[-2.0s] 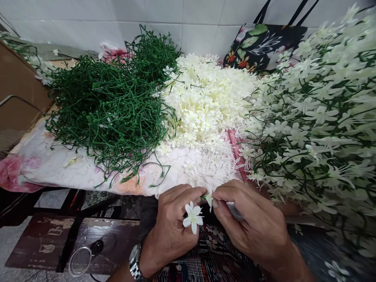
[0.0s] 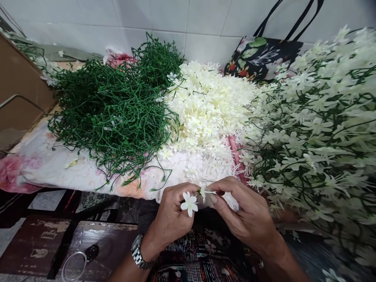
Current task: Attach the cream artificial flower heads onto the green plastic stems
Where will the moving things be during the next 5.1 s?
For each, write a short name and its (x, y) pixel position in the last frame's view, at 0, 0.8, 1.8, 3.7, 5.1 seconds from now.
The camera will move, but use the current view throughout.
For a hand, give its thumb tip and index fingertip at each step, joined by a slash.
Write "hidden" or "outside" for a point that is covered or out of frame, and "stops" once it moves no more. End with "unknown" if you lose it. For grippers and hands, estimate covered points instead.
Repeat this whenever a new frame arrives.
forked green plastic stem: (166, 179) (166, 179) (166, 179) (180, 191) (172, 182)
left hand: (192, 198)/(201, 205) (195, 196)/(198, 210) (191, 203)/(202, 205) (165, 196)/(182, 193) (175, 180)/(183, 182)

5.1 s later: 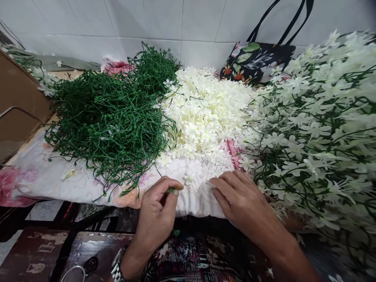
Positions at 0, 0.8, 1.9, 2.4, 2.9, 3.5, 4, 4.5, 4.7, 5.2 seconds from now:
forked green plastic stem: (172, 192) (165, 206) (170, 219) (170, 223) (183, 209) (188, 211) (190, 210) (190, 207) (190, 207) (185, 206)
cream artificial flower head: (190, 179) (186, 194) (192, 206) (191, 207) (198, 215) (201, 209) (196, 205) (194, 200) stops
left hand: (175, 190)/(183, 192) (191, 193)/(184, 191) (193, 207)/(192, 202) (192, 206)/(194, 206) (189, 201)/(193, 210) (190, 202)/(198, 210) (192, 203)/(199, 212) (191, 198)/(194, 215) (190, 198)/(190, 218) (187, 200)/(191, 212)
right hand: (218, 186)/(212, 190) (209, 198)/(206, 203) (199, 204)/(193, 207) (197, 209)/(191, 199) (204, 210)/(201, 215) (205, 206)/(202, 211) (202, 206)/(198, 210) (199, 200)/(196, 205) (198, 200)/(194, 205) (202, 210)/(198, 202)

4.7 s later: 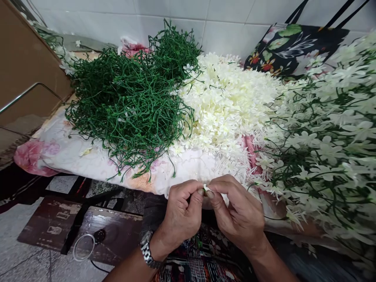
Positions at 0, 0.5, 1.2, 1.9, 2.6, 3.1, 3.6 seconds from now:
forked green plastic stem: (202, 196) (197, 194) (203, 194) (207, 193) (200, 186) (196, 201) (189, 195)
cream artificial flower head: (206, 189) (205, 189) (211, 192) (212, 190) (209, 182) (186, 182) (180, 188)
left hand: (203, 187)/(202, 206) (200, 189)/(202, 200) (203, 190)/(204, 205) (204, 189)/(211, 201) (199, 180)/(203, 194) (200, 194)/(193, 197) (202, 190)/(198, 196)
right hand: (211, 190)/(207, 194) (217, 200)/(214, 191) (220, 197)/(216, 194) (219, 188)/(215, 194) (225, 190)/(222, 187) (224, 208)/(210, 207) (269, 215)/(255, 213)

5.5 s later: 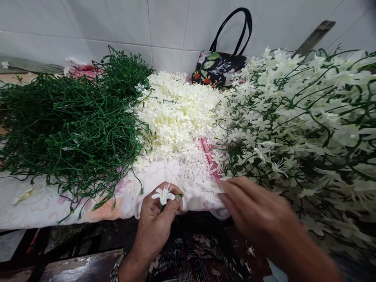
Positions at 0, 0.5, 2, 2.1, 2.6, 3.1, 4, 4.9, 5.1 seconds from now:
forked green plastic stem: (168, 201) (163, 202) (124, 199) (125, 200) (124, 198) (133, 202) (147, 208) stops
cream artificial flower head: (163, 194) (159, 197) (125, 194) (127, 195) (124, 192) (131, 192) (145, 199) stops
cream artificial flower head: (141, 164) (141, 164) (141, 164) (141, 164) (141, 166) (152, 188) (167, 195) (167, 200) (166, 200)
left hand: (178, 194)/(180, 202) (172, 194)/(175, 200) (131, 190)/(135, 191) (132, 193)/(136, 194) (133, 187)/(135, 186) (151, 187)/(143, 192) (166, 192)/(163, 200) (170, 200)/(162, 204) (169, 199)/(164, 202)
right hand: (226, 208)/(222, 205) (195, 177)/(187, 183) (149, 166)/(144, 172) (152, 166)/(144, 169) (152, 167)/(151, 174) (172, 185)/(167, 186) (177, 191)/(170, 195) (176, 200)/(171, 207) (175, 200)/(170, 206)

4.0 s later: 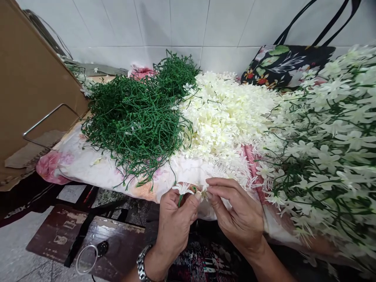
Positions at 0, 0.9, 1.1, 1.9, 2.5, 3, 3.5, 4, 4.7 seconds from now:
forked green plastic stem: (183, 197) (183, 197) (183, 197) (185, 205) (186, 209) (192, 208) (191, 205) (190, 200) (190, 199)
cream artificial flower head: (183, 189) (182, 188) (182, 188) (183, 196) (186, 207) (189, 212) (193, 205) (193, 196) (195, 194)
cream artificial flower head: (203, 192) (203, 197) (203, 197) (202, 198) (214, 201) (207, 201) (204, 200) (201, 193) (201, 191)
left hand: (206, 189)/(198, 196) (207, 198)/(197, 200) (207, 196)/(198, 198) (198, 198)/(199, 203) (197, 204)/(202, 208) (197, 207)/(205, 213) (199, 203)/(205, 214) (199, 199)/(196, 209) (197, 197)/(196, 205)
right hand: (214, 192)/(207, 193) (212, 200)/(207, 205) (211, 200)/(206, 204) (204, 202)/(201, 196) (218, 203)/(219, 208) (216, 202)/(212, 209) (214, 197)/(210, 205) (210, 192)/(207, 201) (208, 191)/(204, 198)

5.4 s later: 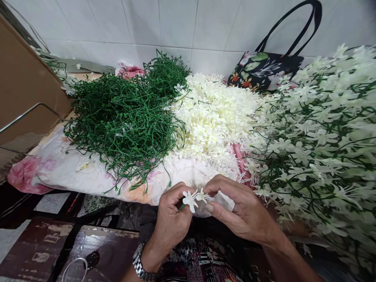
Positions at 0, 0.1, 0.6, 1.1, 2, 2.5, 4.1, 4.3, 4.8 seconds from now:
cream artificial flower head: (190, 200) (190, 201) (191, 199) (197, 198) (185, 194) (193, 198) (185, 193) (187, 192) hidden
left hand: (194, 198)/(198, 209) (195, 198)/(199, 210) (193, 197)/(196, 212) (191, 200)/(193, 209) (194, 197)/(194, 207) (193, 198)/(197, 210) (195, 199)/(190, 210) (196, 198)/(195, 206) (186, 191)/(190, 182)
right hand: (207, 203)/(204, 198) (208, 201)/(206, 200) (209, 195)/(206, 203) (207, 196)/(206, 204) (212, 198)/(209, 195) (209, 197)/(203, 203) stops

